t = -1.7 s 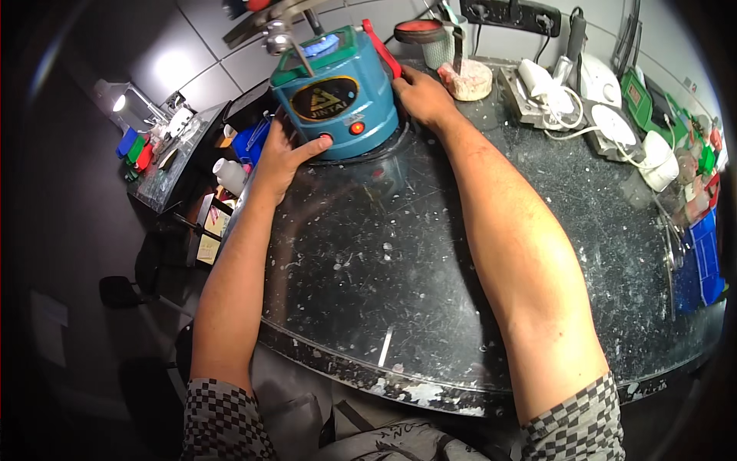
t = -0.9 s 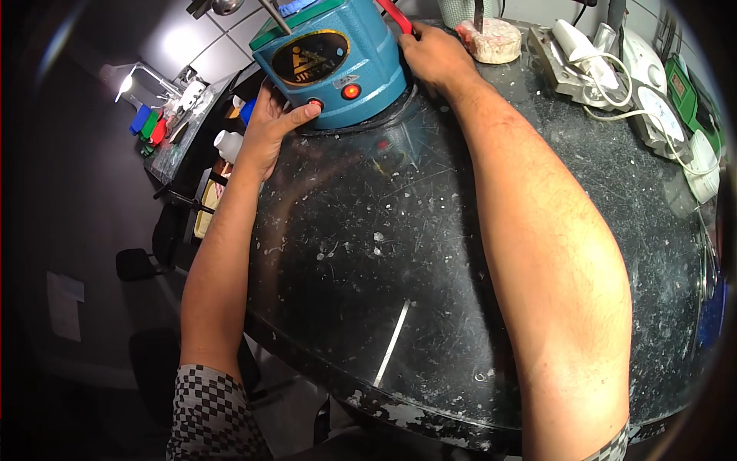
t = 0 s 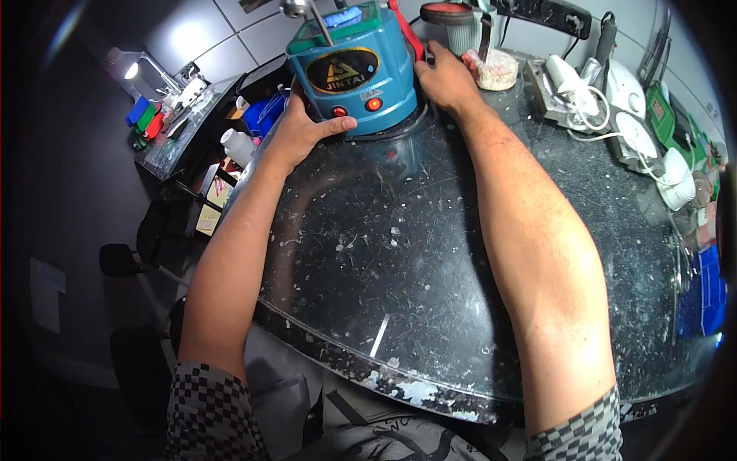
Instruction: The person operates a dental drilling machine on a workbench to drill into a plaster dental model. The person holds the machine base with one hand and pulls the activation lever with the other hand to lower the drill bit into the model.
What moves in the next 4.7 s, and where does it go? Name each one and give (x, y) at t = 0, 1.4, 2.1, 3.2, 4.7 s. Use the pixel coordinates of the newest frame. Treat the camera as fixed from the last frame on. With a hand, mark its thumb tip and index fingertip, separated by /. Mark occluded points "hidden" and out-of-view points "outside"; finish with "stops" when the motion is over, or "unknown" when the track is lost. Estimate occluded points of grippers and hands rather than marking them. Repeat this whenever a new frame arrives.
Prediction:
teal dental vacuum forming machine: (352, 69) (367, 59) (360, 60) stops
left hand: (355, 125)/(314, 73) (358, 116)/(316, 66) (350, 116)/(314, 66) stops

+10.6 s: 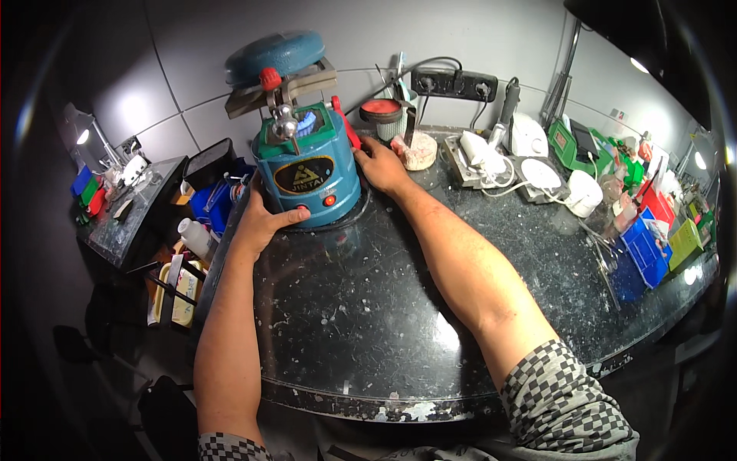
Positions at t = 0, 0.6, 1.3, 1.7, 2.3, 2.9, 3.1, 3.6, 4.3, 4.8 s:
teal dental vacuum forming machine: (305, 160) (311, 159) (306, 163) (306, 162) (309, 165) (304, 164) (306, 165) (308, 163) (326, 150) (317, 136)
left hand: (308, 216)/(269, 167) (312, 215)/(271, 162) (308, 217)/(269, 166) (310, 214)/(272, 166) (311, 216)/(270, 168) (308, 217)/(271, 169) (306, 217)/(271, 170) (305, 215)/(266, 165) (320, 214)/(272, 153) (315, 201)/(276, 153)
right hand: (353, 149)/(359, 140) (358, 150)/(363, 139) (353, 153)/(360, 140) (356, 152)/(362, 138) (356, 155)/(363, 140) (354, 155)/(361, 140) (355, 155)/(363, 140) (354, 153)/(360, 137) (366, 144)/(367, 131) (363, 133)/(366, 124)

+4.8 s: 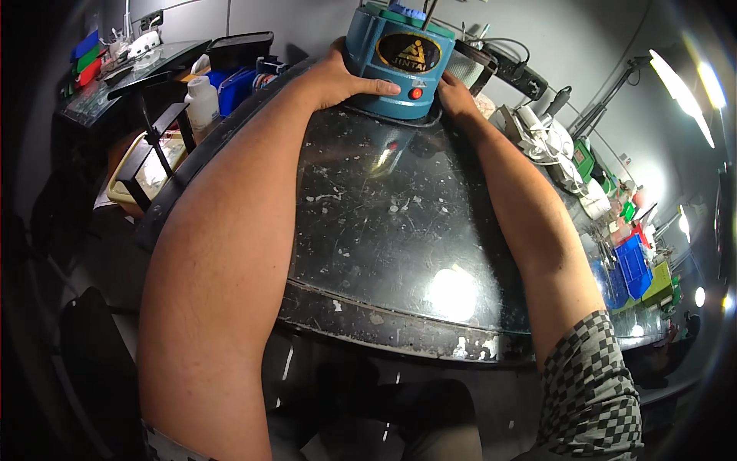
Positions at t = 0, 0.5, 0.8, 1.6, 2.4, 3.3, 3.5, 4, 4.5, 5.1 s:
teal dental vacuum forming machine: (400, 52) (402, 59) (393, 61) (374, 59) (371, 60) (366, 61) (368, 61) (368, 59) (381, 57) (369, 57)
left hand: (398, 95)/(357, 44) (394, 97)/(351, 51) (393, 100)/(350, 51) (376, 106)/(340, 55) (376, 107)/(331, 50) (373, 109)/(341, 58) (375, 110)/(343, 56) stops
right hand: (432, 74)/(432, 70) (434, 81)/(435, 75) (426, 84)/(431, 77) (417, 80)/(419, 80) (419, 73)/(414, 79) (408, 84)/(410, 82) stops

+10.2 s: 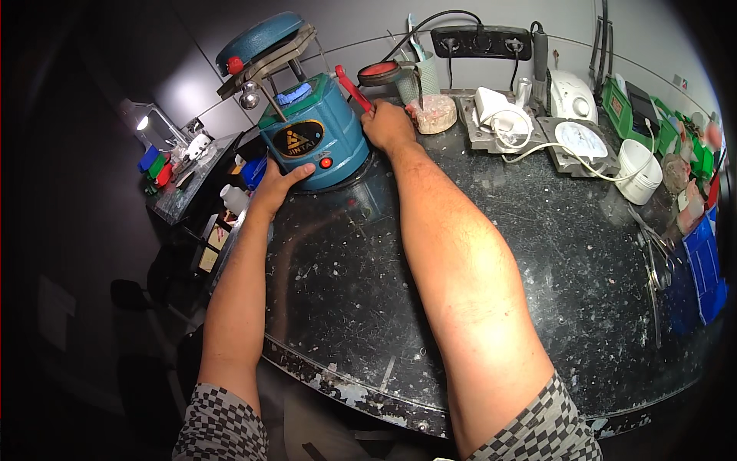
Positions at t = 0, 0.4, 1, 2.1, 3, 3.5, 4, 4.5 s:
left hand: (310, 166)/(290, 140) (311, 166)/(290, 139) (313, 180)/(291, 143) (319, 186)/(288, 142) (317, 179)/(288, 142) (325, 157)/(265, 123) (336, 157)/(260, 125) (325, 157)/(270, 124)

